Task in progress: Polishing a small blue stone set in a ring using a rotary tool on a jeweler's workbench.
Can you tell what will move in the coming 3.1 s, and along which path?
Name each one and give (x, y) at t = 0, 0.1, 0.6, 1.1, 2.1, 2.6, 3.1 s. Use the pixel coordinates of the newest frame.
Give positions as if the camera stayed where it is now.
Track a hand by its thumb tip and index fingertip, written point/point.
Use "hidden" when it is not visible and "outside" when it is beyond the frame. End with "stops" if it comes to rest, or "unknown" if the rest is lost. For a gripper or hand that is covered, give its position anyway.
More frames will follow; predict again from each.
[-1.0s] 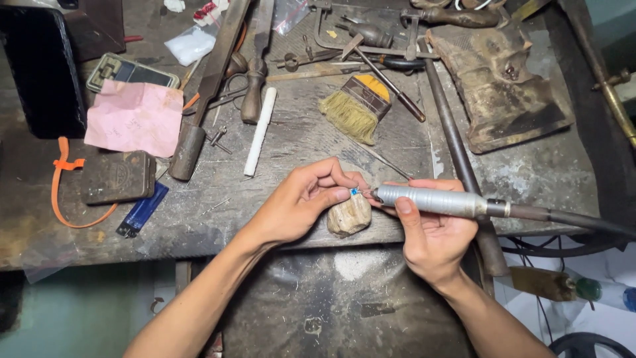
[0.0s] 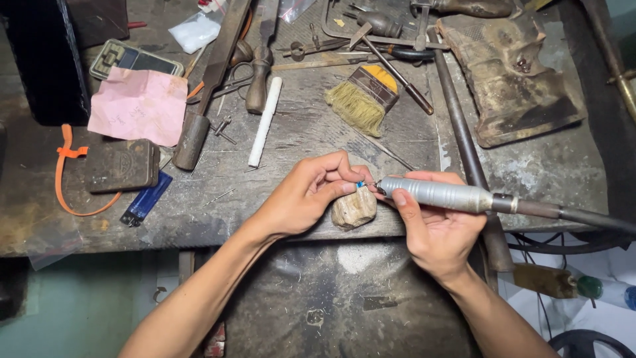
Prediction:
silver rotary tool handpiece: (441, 195) (441, 196) (441, 196) (440, 198) (441, 201) (432, 213) (435, 205)
right hand: (397, 188)/(414, 174) (396, 185)/(411, 173) (397, 188)/(413, 177) (393, 191)/(410, 181) (401, 190)/(416, 182) (385, 200)/(415, 192) (388, 198)/(406, 184)

